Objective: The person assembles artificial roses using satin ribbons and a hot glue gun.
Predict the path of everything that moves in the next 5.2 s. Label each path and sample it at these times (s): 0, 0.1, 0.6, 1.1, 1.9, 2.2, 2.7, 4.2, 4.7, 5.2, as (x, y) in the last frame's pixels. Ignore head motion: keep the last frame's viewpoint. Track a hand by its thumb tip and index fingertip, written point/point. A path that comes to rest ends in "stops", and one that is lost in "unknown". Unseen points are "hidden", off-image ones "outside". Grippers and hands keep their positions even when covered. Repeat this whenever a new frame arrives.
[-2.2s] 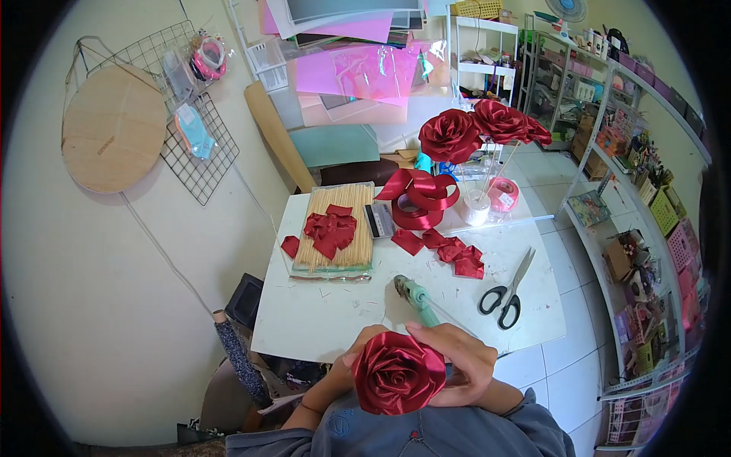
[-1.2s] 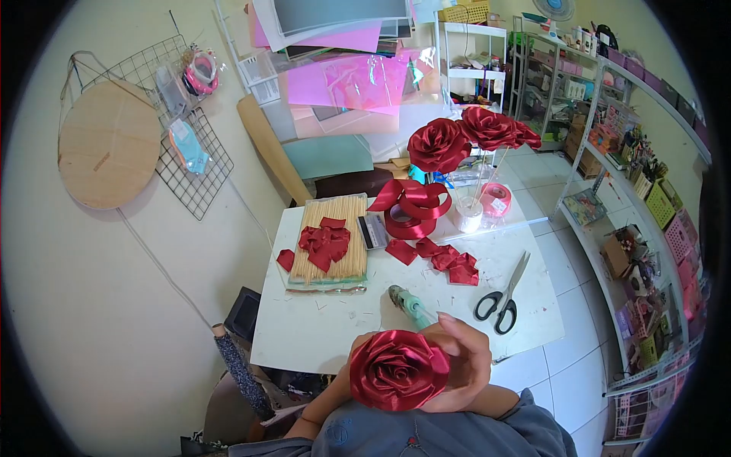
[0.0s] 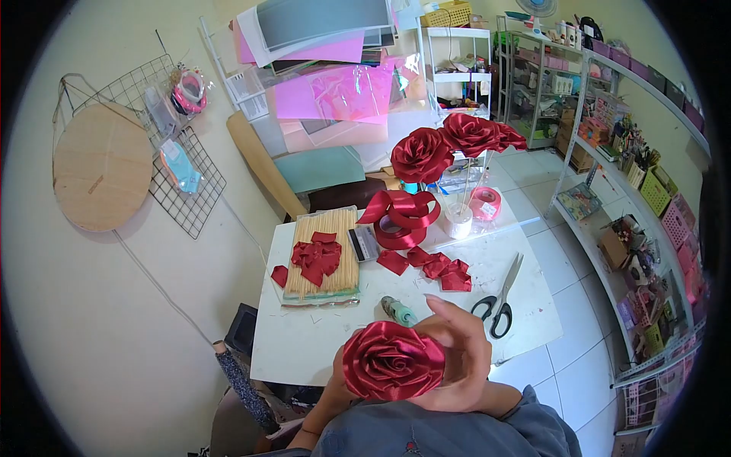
red satin rose on a wooden skewer: (393, 361) (392, 363) (387, 387) (362, 380) (388, 280) (383, 255) (408, 217) (392, 156) (378, 226) (389, 265)
left hand: (396, 372)/(392, 337) (385, 379)/(381, 345) (382, 379)/(379, 356) (374, 330)/(372, 325) (372, 259)/(387, 232) (367, 249)/(379, 218) (397, 218)/(406, 201) (388, 194)/(408, 190) (394, 235)/(373, 207) (376, 240)/(394, 209)
right hand: (382, 392)/(429, 305) (383, 391)/(427, 299) (395, 403)/(412, 317) (386, 383)/(365, 308) (412, 281)/(393, 185) (407, 269)/(389, 164) (413, 237)/(426, 127) (409, 192)/(459, 117) (395, 241)/(464, 145) (391, 266)/(463, 163)

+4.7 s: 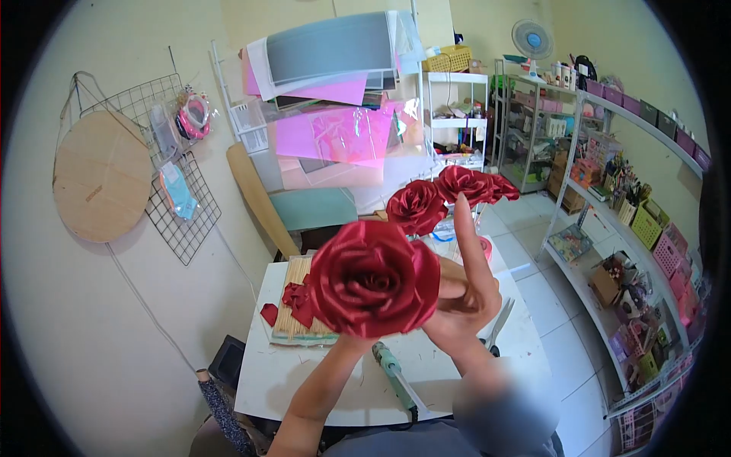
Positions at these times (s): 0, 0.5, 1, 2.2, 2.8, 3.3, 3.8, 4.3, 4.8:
red satin rose on a wooden skewer: (373, 280) (382, 316) (390, 301) (379, 270) (368, 284) (369, 286) stops
left hand: (388, 287)/(369, 259) (370, 291)/(388, 262) (363, 283)/(388, 279) (394, 288)/(370, 243) (309, 240)/(375, 244) (336, 233)/(382, 247) (338, 231)/(387, 249) (338, 232)/(387, 251) (330, 236)/(375, 251)
right hand: (390, 295)/(460, 208) (384, 318)/(457, 225) (371, 319)/(472, 198) (376, 305)/(428, 183) (376, 302)/(374, 212) (381, 297)/(373, 210) (375, 299)/(380, 204) (384, 299)/(367, 211) (380, 298)/(369, 208)

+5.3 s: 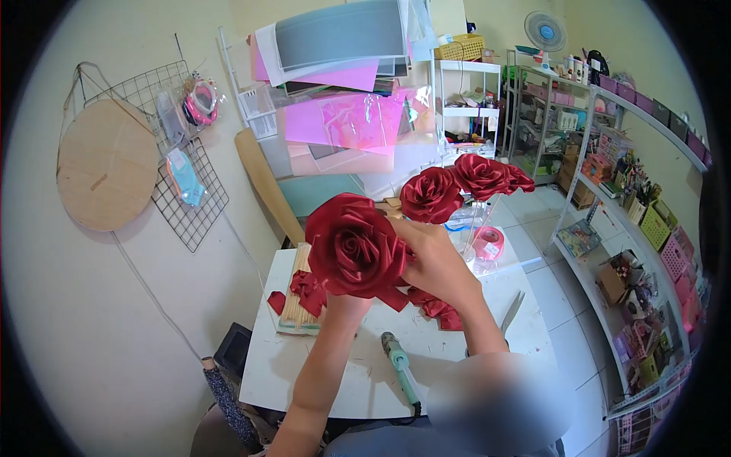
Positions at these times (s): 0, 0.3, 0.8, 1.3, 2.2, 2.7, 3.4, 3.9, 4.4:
red satin rose on a wooden skewer: (356, 246) (371, 239) (389, 277) (383, 261) (380, 265) (374, 249) (354, 207) (379, 231) (407, 283)
left hand: (348, 235)/(353, 240) (368, 256)/(350, 224) (373, 284)/(362, 251) (367, 276)/(356, 254) (378, 297)/(361, 249) (376, 275)/(355, 228) (353, 234)/(354, 227) (368, 253)/(362, 241) (377, 285)/(369, 271)
right hand: (385, 256)/(376, 217) (385, 255)/(378, 222) (394, 269)/(382, 240) (390, 263)/(389, 246) (403, 260)/(380, 236) (401, 259)/(384, 246) (400, 299)/(373, 286) (403, 282)/(386, 272) (409, 282)/(408, 262)

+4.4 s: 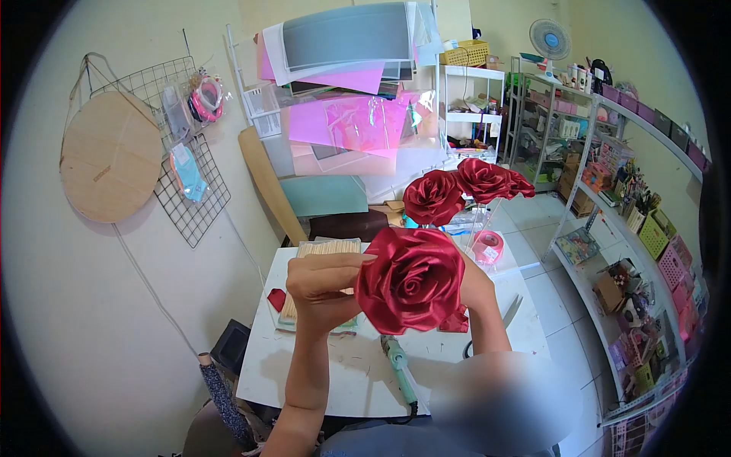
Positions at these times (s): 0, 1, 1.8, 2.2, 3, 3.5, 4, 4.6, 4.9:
red satin rose on a wooden skewer: (410, 280) (364, 199) (349, 223) (306, 323) (343, 366) (318, 340) (315, 329) (308, 332) (305, 321)
red satin ribbon petal: (391, 299) (391, 299) (391, 299) (391, 299) (384, 298) (364, 289) (355, 319) (358, 321) (353, 308)
left hand: (381, 281)/(374, 267) (371, 232)/(366, 215) (346, 260)/(359, 216) (319, 327)/(288, 302) (339, 355)/(332, 344) (332, 347)/(301, 327) (333, 337)/(302, 314) (350, 340)/(332, 321) (345, 327)/(322, 311)
right hand: (412, 280)/(411, 260) (397, 281)/(383, 267) (402, 293)/(381, 287) (393, 290)/(393, 283) (404, 305)/(400, 290) (397, 297)/(397, 291) (395, 341)/(386, 337) (410, 328)/(398, 302) (385, 387)/(398, 355)

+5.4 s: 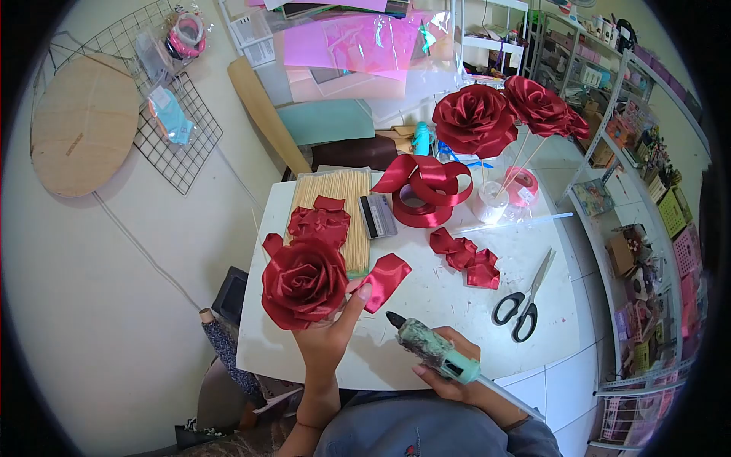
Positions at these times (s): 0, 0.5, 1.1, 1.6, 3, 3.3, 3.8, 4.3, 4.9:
red satin rose on a wooden skewer: (305, 283) (313, 288) (315, 293) (316, 298) (428, 307) (471, 236) (420, 107) (395, 179) (383, 249)
red satin ribbon petal: (384, 282) (390, 284) (395, 288) (396, 293) (512, 283) (533, 244) (560, 179) (535, 166) (540, 208)
mint green hot glue gun: (434, 348) (426, 349) (439, 339) (454, 326) (487, 356) stops
left hand: (364, 290)/(341, 271) (371, 294)/(360, 283) (373, 299)/(361, 287) (376, 303)/(364, 292) (427, 324)/(429, 273) (461, 273)/(466, 219) (431, 167)/(454, 149) (415, 191)/(427, 171) (385, 242)/(381, 195)
right hand: (414, 364)/(419, 349) (404, 366)/(413, 353) (413, 359)/(424, 346) (430, 348)/(436, 334) (486, 292)/(476, 269) (518, 258)/(517, 248) (576, 158)/(583, 171) (561, 159)/(563, 169) (563, 222)/(571, 217)

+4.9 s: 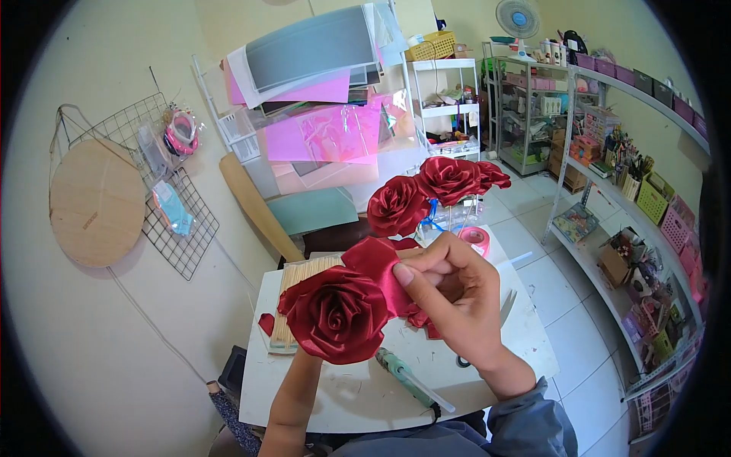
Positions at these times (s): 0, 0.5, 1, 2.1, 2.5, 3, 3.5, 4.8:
red satin rose on a wooden skewer: (335, 314) (341, 316) (343, 317) (351, 313) (364, 317) (375, 326) (377, 339) (374, 344)
red satin ribbon petal: (379, 272) (364, 277) (366, 277) (358, 269) hidden hidden hidden hidden
left hand: (333, 309)/(330, 276) (341, 307)/(339, 278) (339, 303)/(341, 277) (355, 310)/(347, 290) (378, 319)/(363, 303) (375, 328)/(362, 310) (369, 332)/(364, 299) (363, 337)/(367, 296)
right hand: (404, 277)/(409, 272) (393, 292)/(399, 288) (394, 300)/(399, 294) (406, 335)/(391, 298) (397, 348)/(398, 300) (390, 351)/(403, 290) (381, 361)/(405, 232) (379, 363)/(408, 254)

